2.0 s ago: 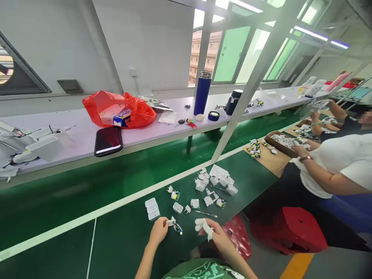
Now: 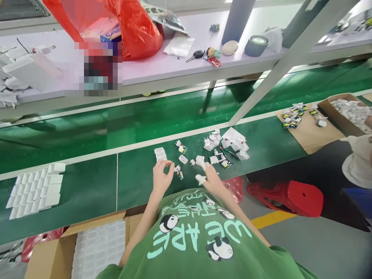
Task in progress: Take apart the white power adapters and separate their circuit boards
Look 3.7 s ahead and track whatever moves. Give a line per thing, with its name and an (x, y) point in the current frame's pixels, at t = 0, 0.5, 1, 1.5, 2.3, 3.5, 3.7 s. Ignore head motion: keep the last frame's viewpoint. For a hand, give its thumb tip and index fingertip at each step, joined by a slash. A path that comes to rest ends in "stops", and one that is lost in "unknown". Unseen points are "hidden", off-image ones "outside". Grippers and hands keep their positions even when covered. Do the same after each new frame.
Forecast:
white adapter shell: (162, 159) (162, 159) (162, 159) (159, 165) (173, 196) (176, 195) (184, 197)
circuit board with plug cap: (178, 171) (178, 174) (176, 173) (173, 174) (181, 193) (169, 201) (179, 204)
left hand: (176, 166)/(174, 164) (181, 178)/(178, 177) (161, 170)/(156, 167) (163, 162)/(159, 160) (178, 205)/(180, 177) (185, 215)/(181, 176) (181, 213)/(186, 170)
right hand: (197, 176)/(196, 161) (187, 178)/(187, 174) (179, 174)/(182, 173) (176, 172)/(177, 171) (200, 207)/(196, 178) (195, 206)/(181, 177) (195, 196)/(182, 188)

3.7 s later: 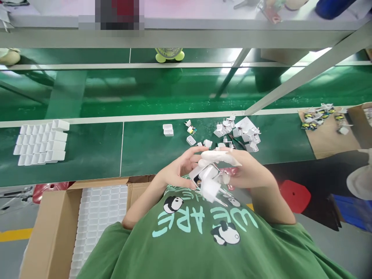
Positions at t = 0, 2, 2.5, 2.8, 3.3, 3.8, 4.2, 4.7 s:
white adapter shell: (201, 173) hidden (224, 176) (212, 161) stops
circuit board with plug cap: (210, 177) hidden (228, 177) (214, 160) stops

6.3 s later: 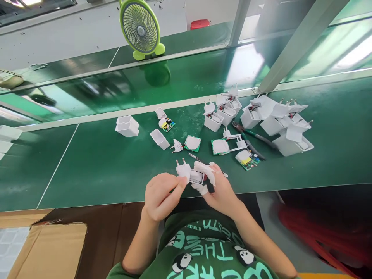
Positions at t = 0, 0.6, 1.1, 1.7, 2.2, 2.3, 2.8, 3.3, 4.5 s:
white adapter shell: (196, 177) (194, 178) (199, 182) (209, 188) (219, 185) (220, 184) (209, 198) (212, 177) (195, 117)
circuit board with plug cap: (193, 175) (191, 173) hidden hidden hidden hidden (205, 196) (209, 177) (197, 111)
left hand: (180, 183)/(187, 183) (181, 195)/(177, 185) (145, 204)/(145, 195) (203, 211)/(185, 174) (213, 205)/(202, 176) (214, 209)/(201, 176) (200, 208)/(190, 185) (198, 181)/(199, 165) (168, 147)/(157, 133)
right hand: (200, 182)/(195, 166) (204, 184)/(195, 188) unknown

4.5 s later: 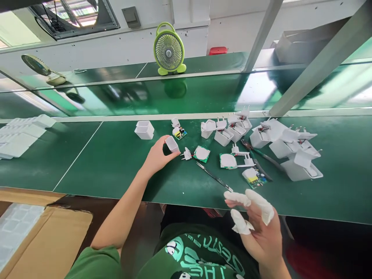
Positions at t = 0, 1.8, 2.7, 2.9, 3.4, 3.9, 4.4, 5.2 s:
white adapter shell: (171, 145) (198, 188) (196, 185) (196, 184) (200, 191) (208, 183) (214, 185) (209, 189)
circuit board with plug cap: (201, 153) (221, 200) (215, 193) (214, 192) (209, 195) (208, 182) (211, 183) (207, 184)
left hand: (179, 153)/(171, 139) (201, 203)/(207, 172) (201, 205)/(207, 171) (201, 205)/(207, 170) (195, 210)/(211, 167) (201, 181)/(203, 173) (201, 183)/(198, 189) (186, 171)/(190, 165)
right hand: (236, 214)/(247, 195) (224, 214)/(230, 185) unknown

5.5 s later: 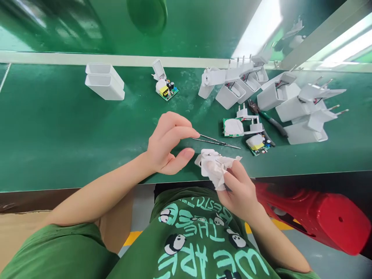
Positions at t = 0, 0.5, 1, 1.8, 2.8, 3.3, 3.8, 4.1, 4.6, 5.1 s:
white adapter shell: (209, 164) (221, 170) (215, 166) (217, 161) (224, 162) (226, 161) (212, 158) (270, 157) (343, 187) outside
circuit board with plug cap: (208, 157) (217, 156) (234, 153) (214, 160) (222, 161) (225, 160) (218, 149) (253, 149) (332, 150) outside
circuit board with plug cap: (295, 40) (295, 40) (295, 40) (295, 40) (295, 40) (295, 40) (295, 40) (295, 40) (162, 2) outside
left hand: (195, 156)/(202, 140) (212, 191)/(226, 146) (210, 190)/(225, 140) (204, 175)/(211, 155) (208, 177)/(214, 155) (213, 180)/(216, 145) (207, 173)/(211, 126) (170, 87)/(167, 76) (164, 19)/(157, 11) outside
right hand: (220, 179)/(214, 180) (226, 170)/(212, 157) (225, 169)/(223, 152) (219, 171)/(212, 164) (221, 178)/(226, 160) (221, 170)/(228, 152) (223, 171)/(217, 165) (276, 153)/(256, 140) (333, 183)/(306, 162) (357, 169)/(314, 140)

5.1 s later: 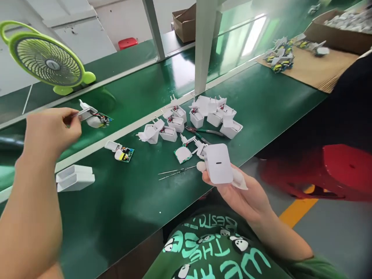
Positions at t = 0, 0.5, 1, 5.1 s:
white adapter shell: (219, 164) (157, 157) (153, 160) (153, 160)
circuit board with plug cap: (203, 152) (151, 152) stops
circuit board with plug cap: (98, 119) (118, 177) (126, 219) (178, 207)
white adapter shell: (77, 182) (77, 182) (77, 182) (178, 207)
left hand: (77, 122)/(81, 115) (109, 172)/(116, 168) (126, 198)/(133, 197) (185, 217)/(182, 192)
right hand: (225, 166)/(210, 153) (175, 158)/(162, 159) (159, 210)/(148, 196) (194, 221)/(183, 189)

